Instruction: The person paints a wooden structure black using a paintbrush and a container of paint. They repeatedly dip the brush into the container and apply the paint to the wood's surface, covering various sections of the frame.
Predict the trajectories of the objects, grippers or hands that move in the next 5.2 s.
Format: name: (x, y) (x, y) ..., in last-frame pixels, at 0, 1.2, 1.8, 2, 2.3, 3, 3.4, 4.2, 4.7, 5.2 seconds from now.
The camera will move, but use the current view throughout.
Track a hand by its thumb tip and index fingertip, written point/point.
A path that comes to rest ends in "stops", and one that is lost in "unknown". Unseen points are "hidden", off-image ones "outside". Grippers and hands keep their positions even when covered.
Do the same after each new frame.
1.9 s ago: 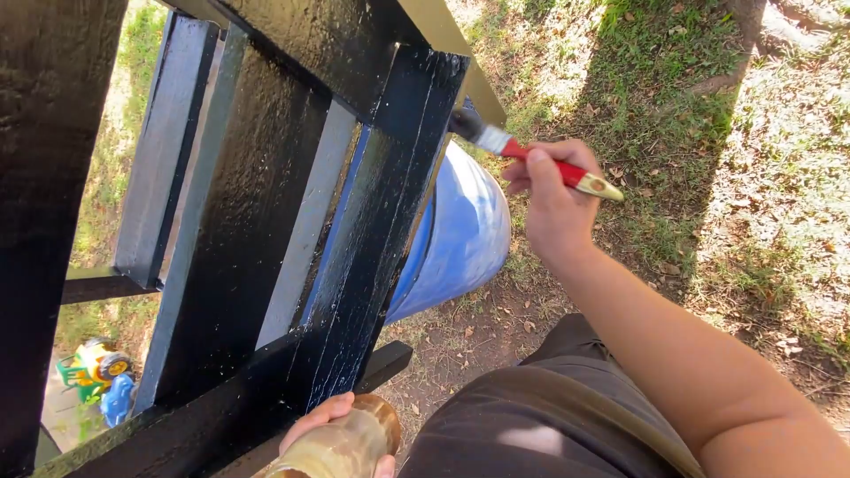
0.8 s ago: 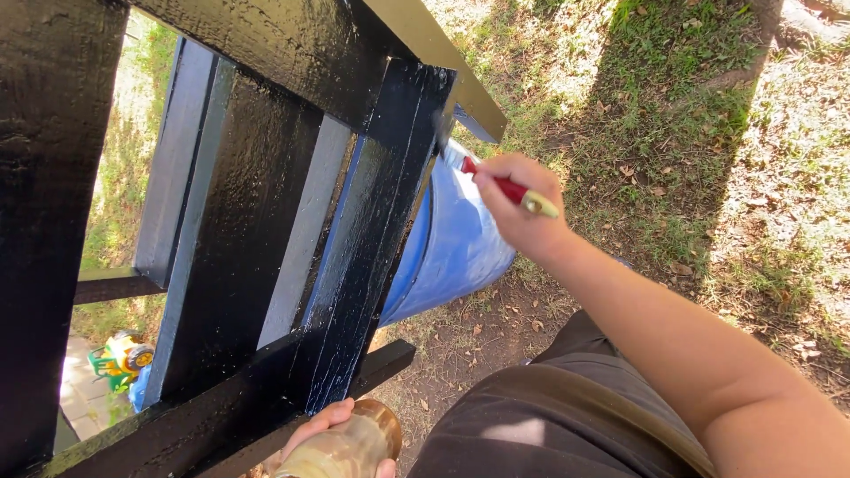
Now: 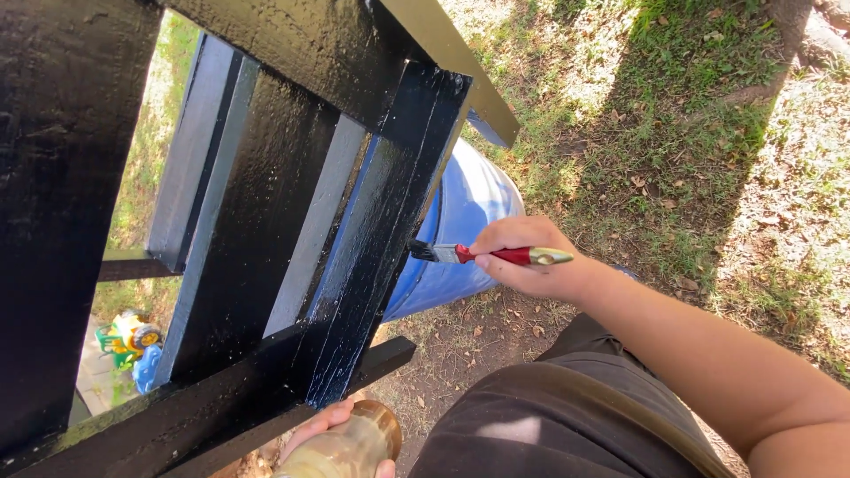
red-handled paintbrush: (489, 255) (548, 68) outside (484, 2) outside (612, 39) outside (561, 153) (510, 383) (472, 456)
jar of amber varnish: (345, 445) (353, 425) (389, 378) (391, 375) (397, 365) (423, 329) (417, 311) outside outside outside
left hand: (391, 465)/(322, 411) (404, 433)/(342, 388) (451, 360)/(372, 337) (451, 352)/(374, 330) (460, 343)/(374, 316) (485, 307)/(401, 279) (475, 281)/(399, 262) (439, 451)/(364, 445) outside outside
right hand: (475, 260)/(472, 260) (540, 76)/(538, 79) outside (475, 5)/(473, 19) outside (601, 55)/(593, 46) (608, 18)/(604, 0) (580, 173)/(574, 156) (524, 391)/(503, 396) (474, 466)/(470, 462)

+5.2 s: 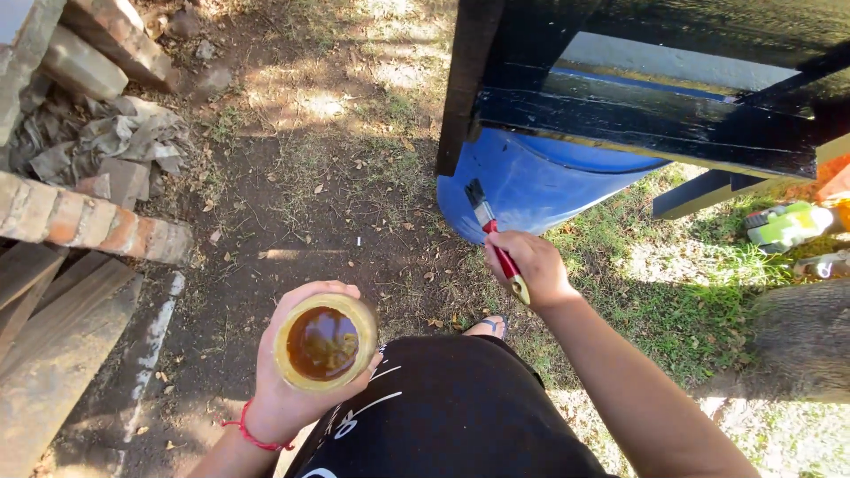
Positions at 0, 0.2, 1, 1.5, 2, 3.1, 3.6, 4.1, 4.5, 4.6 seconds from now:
red-handled paintbrush: (498, 244) (509, 256) (514, 238) (453, 204) (448, 166) (449, 173) (486, 161) (469, 195) (441, 166) (432, 177)
jar of amber varnish: (327, 340) (308, 364) (347, 188) (264, 139) (262, 146) (224, 139) (227, 140) (228, 138) (220, 130) (216, 126)
left hand: (378, 361)/(340, 291) (357, 382)/(321, 315) (377, 213)/(350, 150) (275, 159)/(293, 113) (267, 170)/(296, 135) (224, 165)/(259, 123) (225, 164)/(262, 121) (235, 159)/(264, 119) (224, 156)/(255, 109) (218, 154)/(252, 107)
right hand: (488, 248)/(491, 243) (502, 261)/(499, 256) (506, 247)/(502, 235) (439, 210)/(446, 199) (436, 171)/(443, 162) (444, 171)/(447, 166) (491, 178)/(491, 166) (471, 199)/(470, 186) (431, 164)/(440, 158) (425, 173)/(432, 167)

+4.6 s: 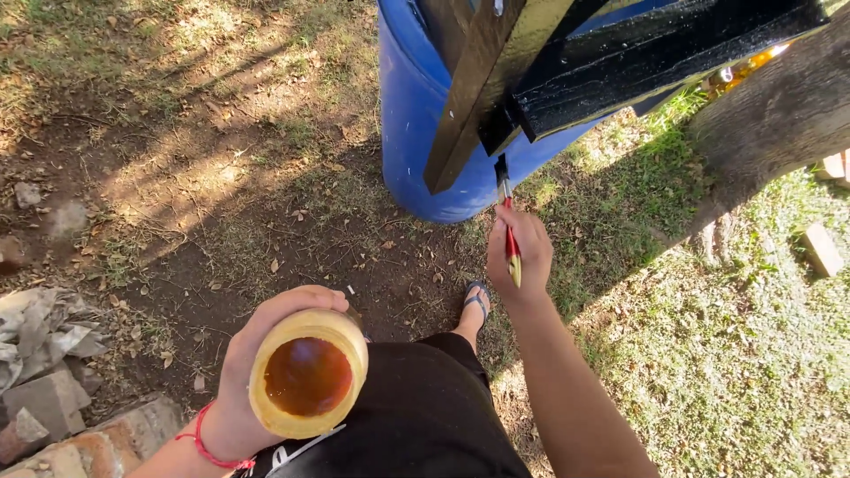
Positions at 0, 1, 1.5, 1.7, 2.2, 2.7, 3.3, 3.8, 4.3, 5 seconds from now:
red-handled paintbrush: (509, 222) (541, 198) (536, 191) (553, 191) (759, 188) outside (728, 321) (764, 270) (719, 164) (536, 163)
jar of amber varnish: (309, 370) (376, 313) (431, 280) (503, 260) (616, 221) (596, 250) (557, 322) (603, 291) (597, 258) (557, 253)
left hand: (345, 405)/(325, 305) (422, 338)/(396, 258) (448, 318)/(446, 227) (509, 297)/(505, 223) (622, 255)/(607, 187) (614, 262)/(588, 210) (575, 328)/(549, 274) (627, 318)/(595, 250) (621, 270)/(585, 226) (574, 266)/(537, 226)
right hand: (500, 222)/(497, 210) (539, 199)/(533, 188) (535, 187)/(536, 187) (552, 185)/(553, 187) (746, 190)/(739, 185) outside/(845, 256) (687, 341)/(675, 328) (738, 284)/(721, 271) (717, 168)/(718, 157) (534, 168)/(537, 158)

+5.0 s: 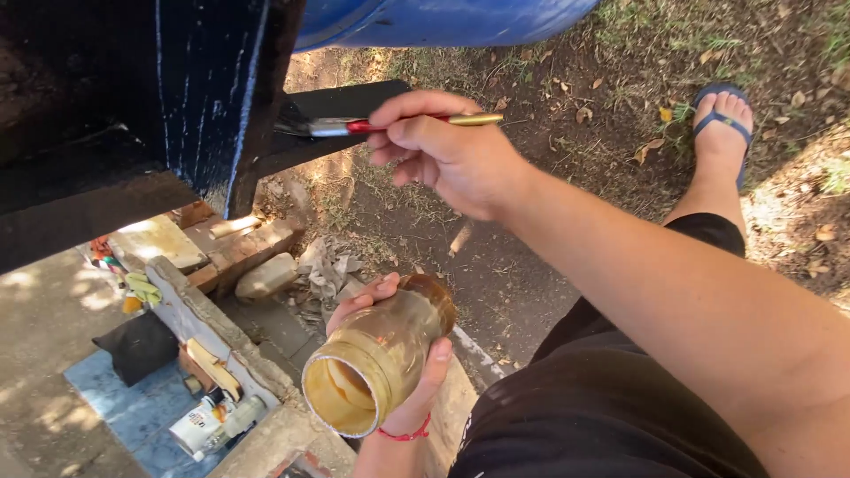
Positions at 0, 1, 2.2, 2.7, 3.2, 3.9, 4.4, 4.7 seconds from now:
red-handled paintbrush: (385, 125) (354, 54) (403, 68) (353, 68) (390, 99) (402, 79) (416, 70) (359, 63)
jar of amber varnish: (379, 356) (365, 330) (361, 304) (355, 301) (356, 299) (357, 307) (355, 313) (355, 319)
left hand: (441, 344)/(364, 299) (418, 322)/(350, 288) (413, 315)/(342, 270) (407, 311)/(337, 265) (409, 308)/(339, 265) (408, 319)/(338, 275) (402, 323)/(338, 281) (406, 324)/(338, 284)
right hand: (391, 129)/(375, 121) (339, 49)/(334, 67) (374, 63)/(379, 81) (330, 66)/(325, 73) (372, 95)/(368, 107) (388, 76)/(390, 88) (386, 69)/(391, 80) (332, 57)/(336, 71)

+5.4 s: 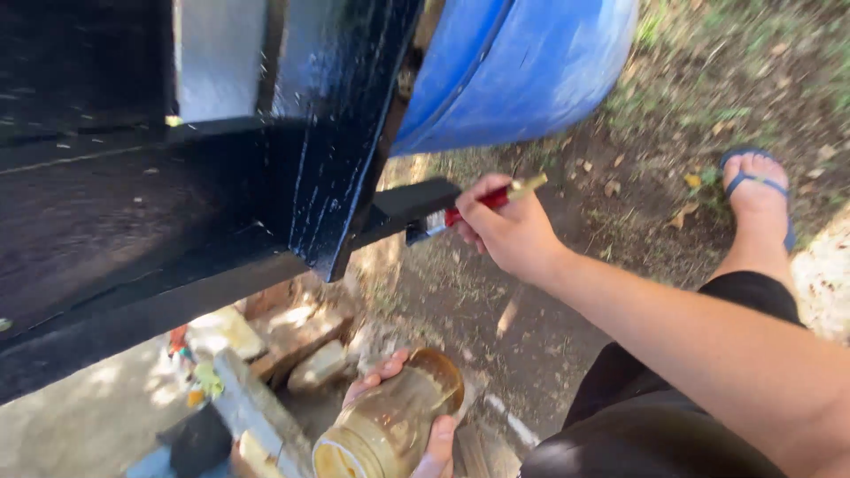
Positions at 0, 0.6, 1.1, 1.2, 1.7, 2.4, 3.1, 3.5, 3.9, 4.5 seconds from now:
red-handled paintbrush: (471, 208) (441, 275) (503, 211) (501, 169) outside hidden hidden hidden hidden hidden
jar of amber varnish: (388, 418) (368, 477) outside (328, 470) (375, 402) (449, 404) (547, 210) hidden hidden hidden
left hand: (440, 419)/(376, 380) (429, 476)/(356, 432) (389, 476)/(312, 436) (390, 468)/(314, 421) (439, 413)/(362, 363) (577, 412)/(423, 328) unknown
right hand: (460, 201)/(464, 212) (437, 262)/(423, 270) (514, 182)/(489, 197) (497, 146)/(476, 161) unknown

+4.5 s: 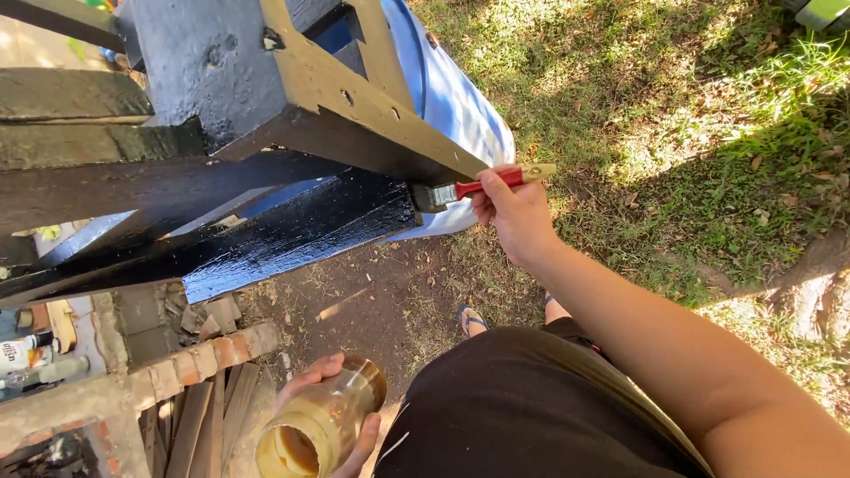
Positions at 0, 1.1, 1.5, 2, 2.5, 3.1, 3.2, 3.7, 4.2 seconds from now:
red-handled paintbrush: (481, 186) (504, 222) (501, 204) (509, 185) (497, 191) (502, 199) (492, 191) (481, 192) (502, 197)
jar of amber varnish: (320, 421) (311, 419) (315, 420) (314, 415) (308, 414) (311, 408) (311, 409) (306, 408) (306, 401)
left hand: (375, 416)/(326, 371) (368, 417)/(312, 369) (369, 421)/(309, 375) (364, 415)/(308, 372) (360, 419)/(302, 373) (361, 417)/(304, 370) (362, 417)/(304, 370) (358, 414)/(304, 372) (359, 409)/(304, 365)
right hand: (487, 173)/(479, 178) (502, 217)/(489, 223) (504, 195)/(491, 201) (513, 179)/(505, 187) (498, 177)/(496, 189) (505, 187)/(497, 196) (491, 180)/(484, 190) (484, 181)/(480, 188) (499, 198)/(497, 198)

